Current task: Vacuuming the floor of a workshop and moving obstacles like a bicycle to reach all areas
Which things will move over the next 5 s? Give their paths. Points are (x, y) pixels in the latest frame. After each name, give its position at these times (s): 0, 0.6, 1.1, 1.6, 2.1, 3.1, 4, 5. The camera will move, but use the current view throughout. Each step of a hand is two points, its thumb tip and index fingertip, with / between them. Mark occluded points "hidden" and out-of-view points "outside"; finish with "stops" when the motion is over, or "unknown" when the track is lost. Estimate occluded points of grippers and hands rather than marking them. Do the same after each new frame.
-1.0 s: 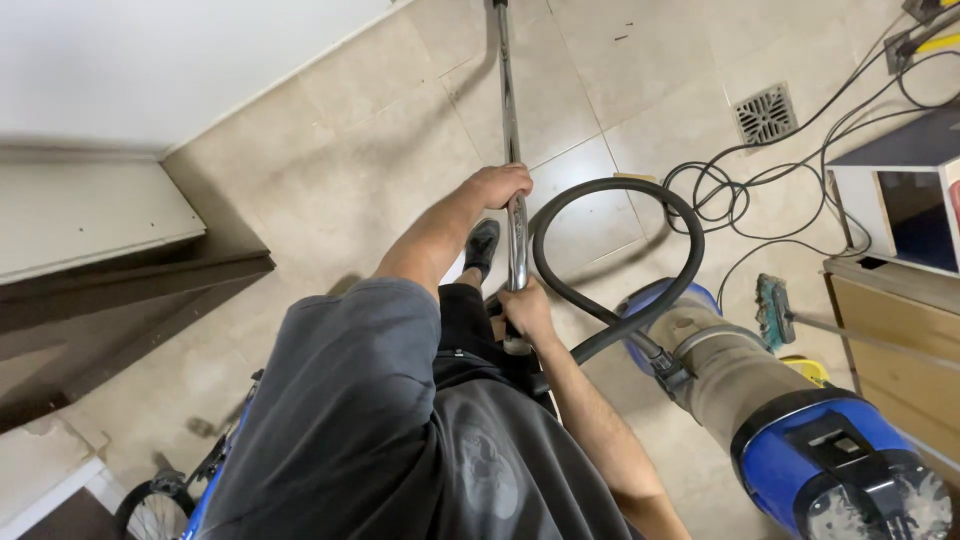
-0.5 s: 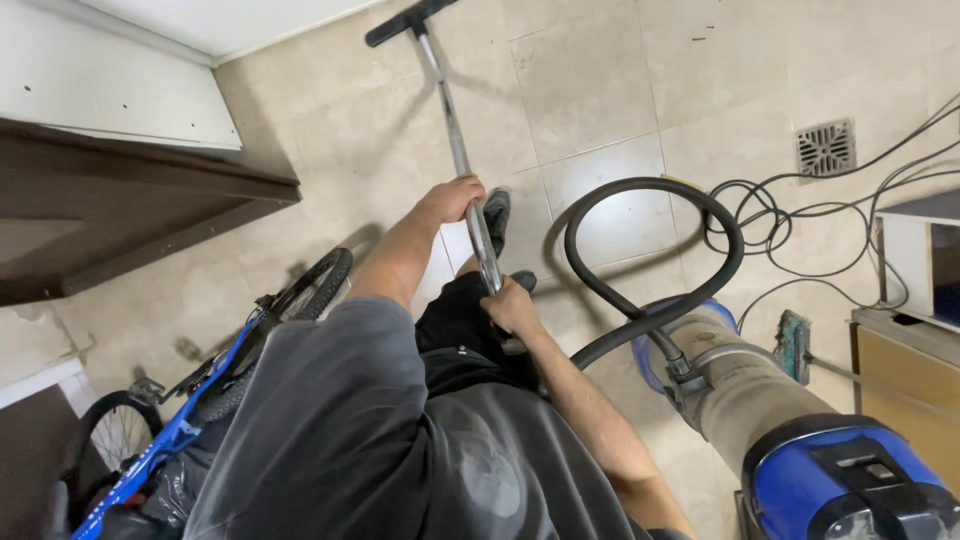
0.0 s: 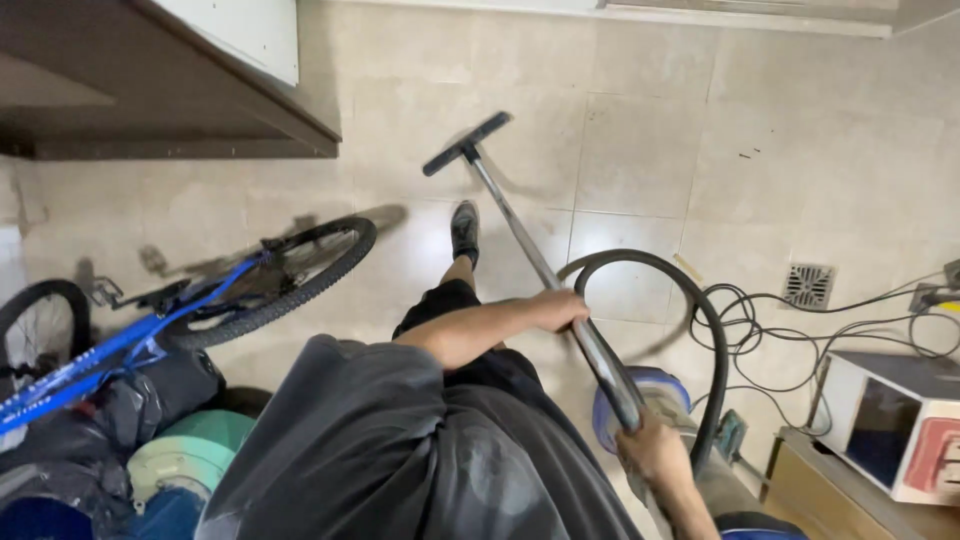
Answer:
metal vacuum wand with black floor nozzle and hose: (533, 252) (421, 50) outside outside (685, 23) (535, 169) (670, 293) (615, 426)
left hand: (569, 315)/(575, 320) (485, 85)/(494, 72) (478, 12)/outside outside (775, 58)/(785, 63) (552, 209)/(557, 199) (682, 333)/(680, 340) (600, 484)/(606, 487)
right hand: (620, 427)/(625, 425) (554, 110)/(569, 92) outside outside (953, 100)/outside (636, 275)/(644, 267) (749, 477)/(763, 474) outside

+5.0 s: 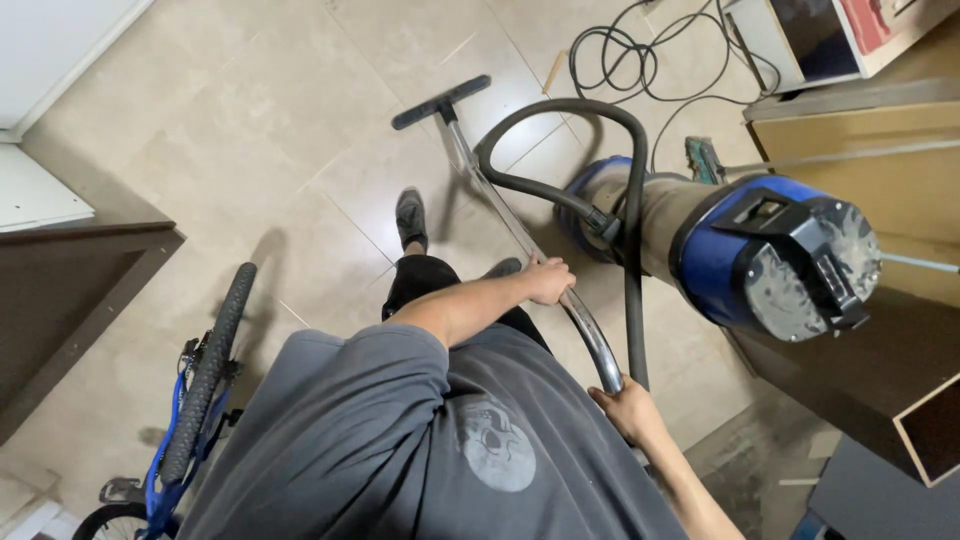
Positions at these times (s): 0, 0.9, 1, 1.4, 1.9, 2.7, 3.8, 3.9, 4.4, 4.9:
metal vacuum wand with black floor nozzle and hose: (521, 235) (348, 212) (313, 213) (336, 211) (394, 196) outside outside outside outside outside
left hand: (558, 292)/(569, 291) (414, 226)/(400, 201) (384, 227)/(365, 202) (405, 218)/(397, 199) (461, 186)/(447, 174) (658, 27)/(665, 17) outside outside outside outside
right hand: (590, 388)/(605, 390) (466, 264)/(482, 256) (433, 259)/(447, 246) (462, 237)/(480, 218) (532, 141)/(534, 139) (810, 14)/(843, 3) outside outside outside outside

